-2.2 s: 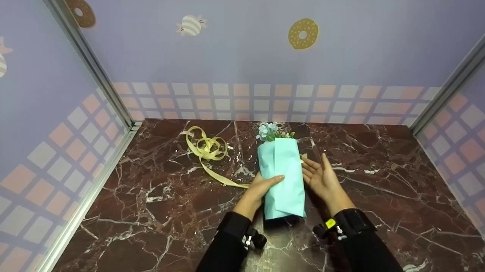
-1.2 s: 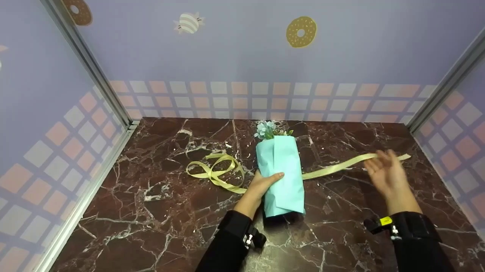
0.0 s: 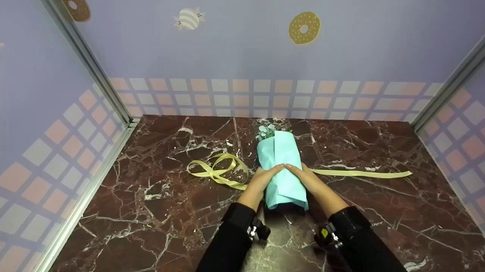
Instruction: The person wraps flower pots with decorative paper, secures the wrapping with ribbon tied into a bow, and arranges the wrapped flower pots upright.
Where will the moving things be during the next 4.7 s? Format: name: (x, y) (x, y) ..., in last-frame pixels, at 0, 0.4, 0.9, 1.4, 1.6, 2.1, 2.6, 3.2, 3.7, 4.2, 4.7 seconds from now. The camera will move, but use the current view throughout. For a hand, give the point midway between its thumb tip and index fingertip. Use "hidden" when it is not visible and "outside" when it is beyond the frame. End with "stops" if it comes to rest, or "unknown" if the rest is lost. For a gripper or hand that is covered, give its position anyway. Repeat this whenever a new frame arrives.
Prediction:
yellow ribbon: (224, 180) (224, 180) (224, 180) (236, 183) (230, 181) (242, 183) (244, 182) (241, 176) (231, 179) stops
left hand: (272, 163) (272, 162) (266, 160) (237, 151) (225, 153) (241, 185) (243, 176) (244, 175) (218, 155) (209, 157) (231, 121)

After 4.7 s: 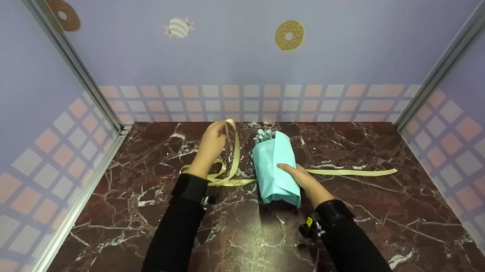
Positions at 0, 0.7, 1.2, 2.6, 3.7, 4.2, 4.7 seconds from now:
flower pot wrapped in turquoise paper: (276, 167) (284, 163) (272, 156) (276, 167) stops
yellow ribbon: (224, 182) (221, 182) (223, 181) (219, 182) (226, 181) (224, 180) (238, 177)
left hand: (223, 125) (290, 98) (312, 132) (289, 162) stops
right hand: (281, 160) (283, 160) (287, 158) (283, 158) (294, 160) (290, 149) (322, 129)

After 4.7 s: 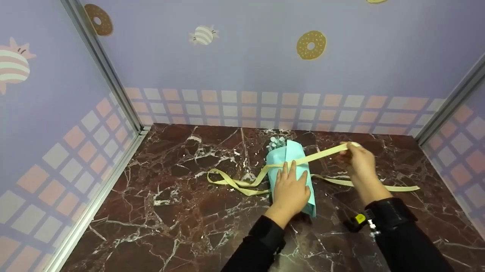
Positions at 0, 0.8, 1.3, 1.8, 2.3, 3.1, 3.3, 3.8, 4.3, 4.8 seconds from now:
yellow ribbon: (254, 184) (276, 171) (287, 164) (292, 164) (294, 157) (289, 169) (289, 170) (288, 163) (301, 167) (301, 168)

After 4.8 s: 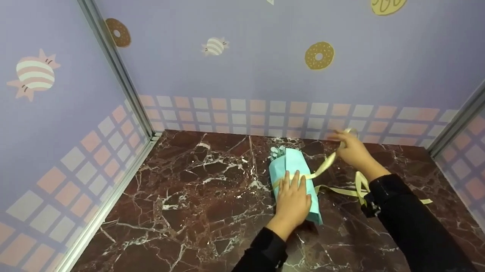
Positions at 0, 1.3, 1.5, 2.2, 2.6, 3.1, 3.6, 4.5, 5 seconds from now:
yellow ribbon: (308, 177) (311, 178) (311, 179) (308, 176) (304, 175) (301, 175) (296, 173) (302, 167) (305, 170)
right hand: (329, 144) (316, 191) (314, 185) (300, 159) (288, 149) (268, 123) (284, 154) (305, 162) (296, 154)

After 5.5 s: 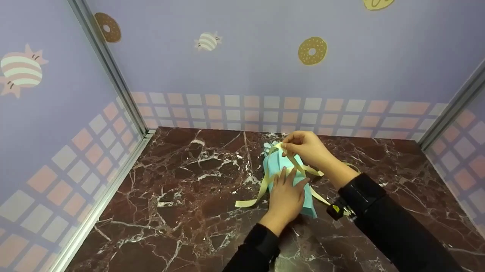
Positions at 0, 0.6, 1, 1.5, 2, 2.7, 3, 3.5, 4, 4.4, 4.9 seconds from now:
yellow ribbon: (299, 168) (299, 167) (295, 168) (292, 169) (291, 169) (291, 169) (288, 167) (287, 164) (289, 167) stops
left hand: (303, 180) (303, 178) (299, 175) (298, 174) (297, 174) (290, 172) (290, 172) (293, 176) (293, 175) (293, 173) (283, 168)
right hand: (279, 143) (270, 125) (260, 128) (291, 152) (296, 166) (289, 169) (287, 165) (289, 160) (292, 165) stops

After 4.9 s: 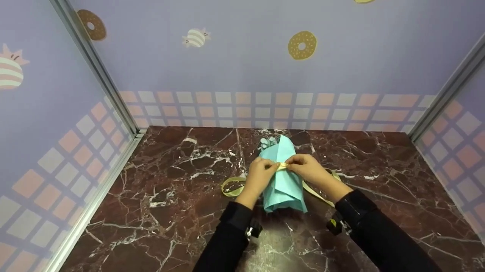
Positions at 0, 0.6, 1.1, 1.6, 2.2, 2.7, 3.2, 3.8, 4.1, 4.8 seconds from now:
left hand: (275, 164) (270, 160) (262, 159) (251, 159) (242, 154) (231, 154) (225, 153) (219, 163) (218, 168) (219, 177)
right hand: (283, 163) (289, 162) (296, 163) (303, 165) (305, 166) (309, 166) (308, 167) (310, 173) stops

